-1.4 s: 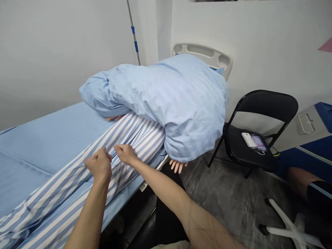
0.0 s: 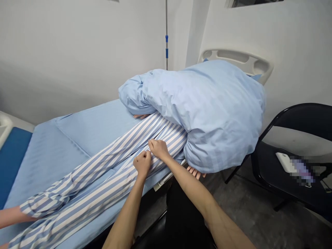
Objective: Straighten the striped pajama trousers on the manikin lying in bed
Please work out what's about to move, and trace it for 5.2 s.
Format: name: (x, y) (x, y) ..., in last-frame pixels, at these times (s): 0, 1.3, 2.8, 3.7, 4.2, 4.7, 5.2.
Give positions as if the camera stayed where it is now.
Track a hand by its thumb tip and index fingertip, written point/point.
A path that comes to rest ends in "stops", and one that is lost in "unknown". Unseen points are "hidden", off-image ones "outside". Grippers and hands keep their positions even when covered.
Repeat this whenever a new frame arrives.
left hand: (146, 153)/(146, 161) (154, 147)/(155, 154) unknown
right hand: (149, 144)/(151, 148) (155, 139)/(158, 147) (162, 137)/(166, 144) outside (50, 212)/(57, 218) (48, 206)/(54, 218) (51, 207)/(58, 216)

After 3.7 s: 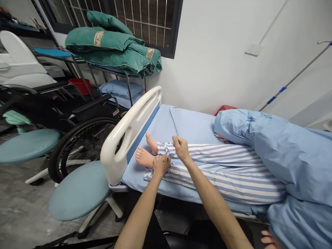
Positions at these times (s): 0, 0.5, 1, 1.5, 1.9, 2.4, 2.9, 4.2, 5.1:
left hand: (166, 157)/(166, 161) (165, 159)/(166, 161) (168, 141)/(167, 149) (167, 158)/(168, 160) (168, 160)/(168, 165) (170, 170)/(168, 178) (178, 148)/(177, 155) (177, 168)/(176, 175) (182, 158)/(182, 164)
right hand: (172, 137)/(176, 147) (168, 155)/(166, 160) (171, 151)/(168, 160) (173, 154)/(169, 160) (178, 142)/(179, 152) (173, 158)/(172, 163) (177, 160)/(174, 166) (184, 160)/(182, 167) (190, 154)/(188, 162)

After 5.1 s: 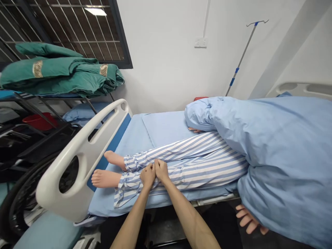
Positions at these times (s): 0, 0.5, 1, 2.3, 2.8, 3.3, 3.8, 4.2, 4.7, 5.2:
left hand: (152, 166)/(153, 171) (155, 164)/(154, 168) (148, 165)/(146, 170) (169, 164)/(170, 170) (170, 163)/(169, 169) (190, 147)/(187, 154) (187, 156)/(188, 163) (190, 158)/(190, 165) (193, 159)/(192, 165) (203, 152)/(204, 158)
right hand: (156, 159)/(155, 168) (157, 148)/(162, 157) (166, 163)/(165, 169) (184, 146)/(187, 155) (185, 160)/(185, 166) (190, 155)/(191, 165) (190, 156)/(189, 164) (200, 146)/(202, 155) (201, 155)/(200, 162) (207, 153)/(205, 161)

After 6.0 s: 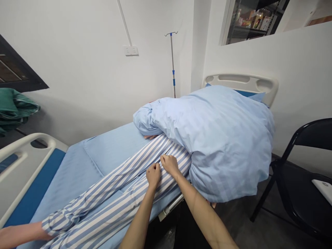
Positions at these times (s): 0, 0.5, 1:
left hand: (157, 164)/(158, 171) (163, 146)/(164, 153) (168, 156)/(173, 159)
right hand: (162, 156)/(163, 162) (167, 150)/(167, 158) (169, 147)/(171, 154)

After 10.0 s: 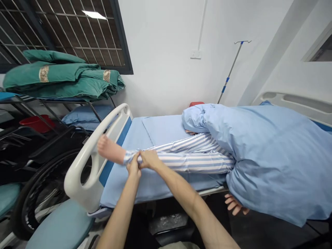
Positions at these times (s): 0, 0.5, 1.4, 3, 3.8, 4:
manikin leg in striped pajama trousers: (171, 163) (172, 172) (196, 128) (214, 125) (170, 177) (168, 177)
left hand: (141, 153)/(137, 155) (140, 168)/(138, 171) (196, 98)/(183, 96) unknown
right hand: (140, 167)/(141, 156) (141, 182)/(142, 172) (180, 116)/(185, 104) (204, 111)/(206, 95) (136, 189)/(135, 177) (138, 187)/(138, 174)

